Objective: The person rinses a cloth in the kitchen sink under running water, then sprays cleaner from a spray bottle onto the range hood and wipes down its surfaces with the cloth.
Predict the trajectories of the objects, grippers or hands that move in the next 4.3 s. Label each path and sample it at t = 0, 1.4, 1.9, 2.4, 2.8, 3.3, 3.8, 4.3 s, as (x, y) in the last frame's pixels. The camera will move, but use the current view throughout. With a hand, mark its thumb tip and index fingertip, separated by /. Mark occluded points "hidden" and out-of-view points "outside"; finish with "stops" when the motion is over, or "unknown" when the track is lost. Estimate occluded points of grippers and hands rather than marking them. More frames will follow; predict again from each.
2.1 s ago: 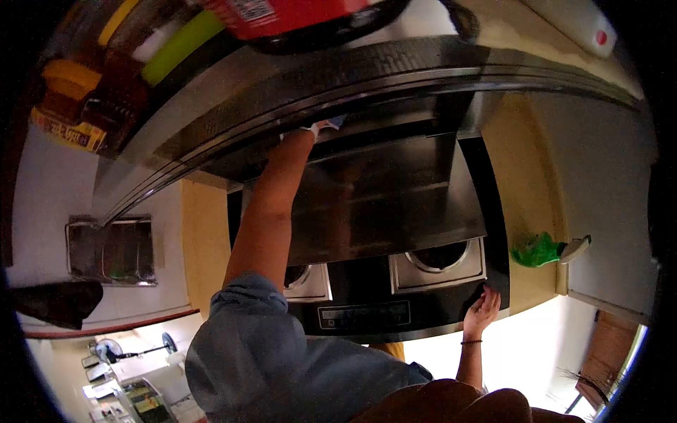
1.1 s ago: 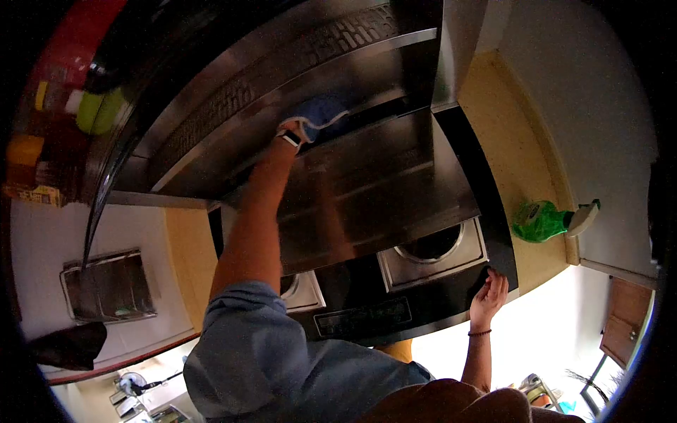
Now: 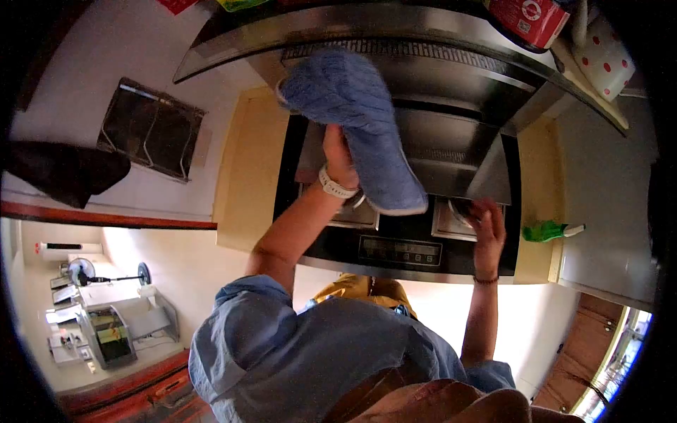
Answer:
blue cleaning cloth: (354, 118) (363, 65) (339, 68) (323, 68) (408, 74) (439, 77) (441, 82) (470, 91)
left hand: (371, 125)/(371, 110) (260, 183)/(254, 177) stops
right hand: (490, 215)/(486, 200) (351, 70)/(352, 64) (333, 70)/(335, 68) (334, 70)/(335, 65) (390, 76)/(390, 61) (426, 77)/(433, 69) (435, 79)/(439, 75) (449, 97)/(454, 94)

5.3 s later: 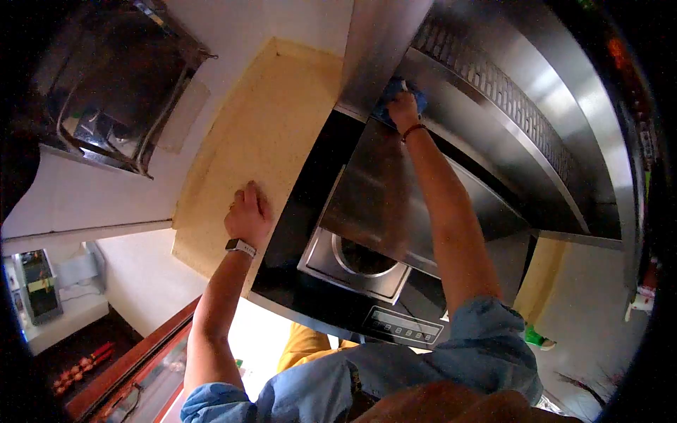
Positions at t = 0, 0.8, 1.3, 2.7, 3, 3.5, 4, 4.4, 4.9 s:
blue cleaning cloth: (400, 102) (402, 100) (466, 140) hidden (473, 145) (519, 187) (486, 159) (403, 97) (397, 87)
right hand: (388, 101)/(394, 104) (387, 110)/(389, 106) (458, 149)/(458, 146) (521, 211)/(520, 205) (502, 193)/(501, 187) (525, 218)/(526, 214) (482, 163)/(483, 161) (399, 104)/(399, 100) (416, 80)/(418, 77)

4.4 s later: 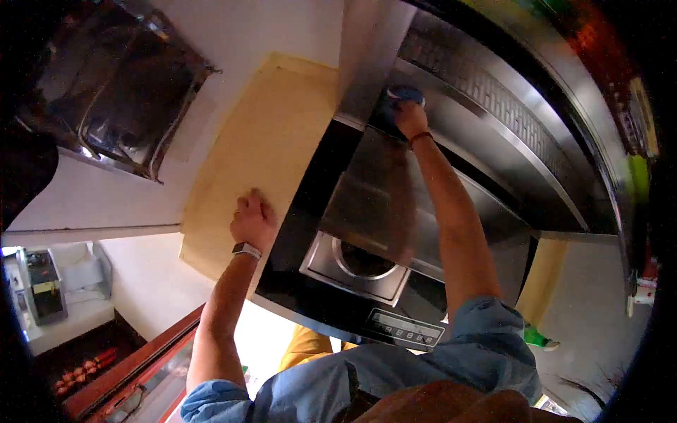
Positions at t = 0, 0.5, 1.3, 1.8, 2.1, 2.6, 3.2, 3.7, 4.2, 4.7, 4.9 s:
blue cleaning cloth: (401, 104) (393, 95) (488, 147) (532, 193) (524, 191) (512, 189) (428, 132) (400, 104) (465, 258) (409, 341) (359, 340)
left hand: (266, 205)/(255, 191) (266, 205)/(256, 192) (267, 205)/(256, 190) (265, 204)/(256, 189) (265, 202)/(255, 189) (266, 204)/(256, 191) (265, 203)/(255, 188) (266, 204)/(256, 191) (348, 246)/(343, 224) (389, 334)/(394, 303) (339, 335)/(348, 305)
right hand: (397, 111)/(397, 107) (411, 86)/(414, 83) (517, 148)/(524, 136) (554, 190)/(564, 182) (545, 194)/(554, 187) (494, 182)/(501, 171) (402, 125)/(406, 124) (409, 109)/(404, 101) (493, 256)/(480, 242) (498, 341)/(503, 334) (527, 341)/(535, 350)

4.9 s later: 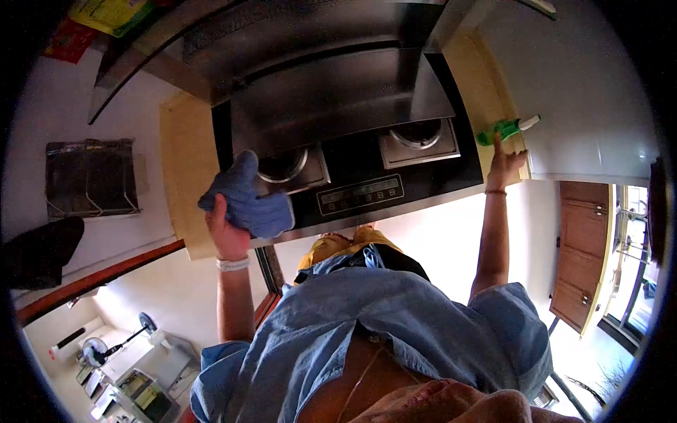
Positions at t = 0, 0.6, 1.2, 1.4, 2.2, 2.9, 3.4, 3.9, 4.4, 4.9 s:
blue cleaning cloth: (250, 201) (248, 232) (237, 251) (229, 257) (231, 244) (246, 237) (254, 236) (263, 235) (277, 229) (313, 202)
green spray bottle: (504, 130) (495, 135) (333, 184) (322, 179) (367, 183) (409, 190) (442, 186) (449, 179) (489, 140) (502, 128)
left hand: (217, 196)/(223, 181) (209, 234)/(216, 223) (210, 251)/(216, 243) (209, 254)/(215, 246) (209, 242)/(216, 233) (219, 233)/(224, 225) (224, 232)/(229, 223) (232, 232)/(239, 222) (242, 231)/(247, 216) (290, 202)/(293, 180)
right hand: (495, 134)/(518, 139) (504, 112)/(510, 107) (301, 175)/(300, 168) (290, 172)/(290, 166) (341, 165)/(337, 152) (387, 155)/(388, 149) (429, 149)/(430, 143) (436, 143)/(436, 137) (500, 113)/(508, 116) (497, 126)/(511, 127)

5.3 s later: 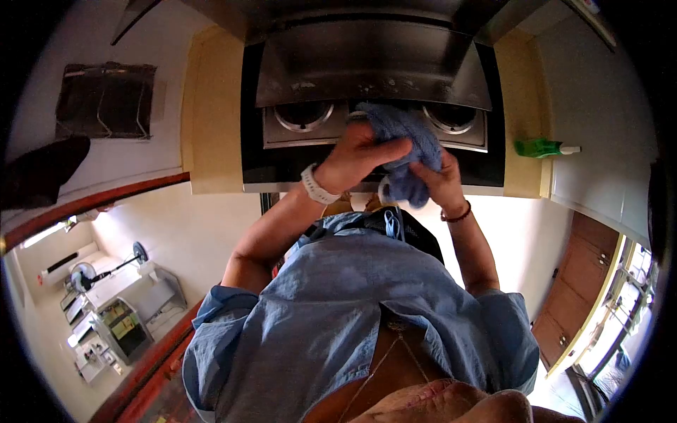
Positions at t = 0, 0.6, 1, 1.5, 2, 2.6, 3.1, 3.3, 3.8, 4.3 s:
blue cleaning cloth: (402, 148) (504, 112) (356, 92) (487, 106) (508, 117) (489, 94) (413, 90) (494, 100) (289, 86) (299, 95)
left hand: (400, 146)/(406, 137) (275, 98)/(279, 102) (278, 102)/(280, 104) (277, 103)/(279, 104) (276, 103)/(278, 104) (274, 104)/(276, 105) stops
right hand: (417, 173)/(424, 137) (508, 105)/(514, 97) (359, 101)/(365, 91) (476, 105)/(489, 101) (503, 114)/(510, 113) (489, 92)/(502, 85) (415, 93)/(419, 87) (482, 96)/(492, 90) (296, 101)/(290, 91) (308, 110)/(296, 99)

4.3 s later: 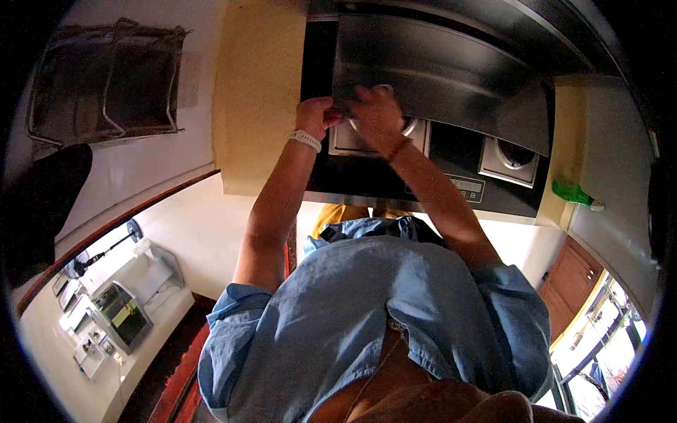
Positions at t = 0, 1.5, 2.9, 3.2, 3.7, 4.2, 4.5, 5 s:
blue cleaning cloth: (365, 98) (430, 119) (421, 87) (513, 87) (446, 60) (488, 67) (461, 60) (469, 59)
right hand: (374, 117)/(361, 101) (435, 128)/(433, 112) (413, 73)/(414, 66) (506, 81)/(513, 79) (446, 57)/(446, 51) (484, 57)/(486, 58) (458, 54)/(458, 46) (462, 53)/(467, 52)

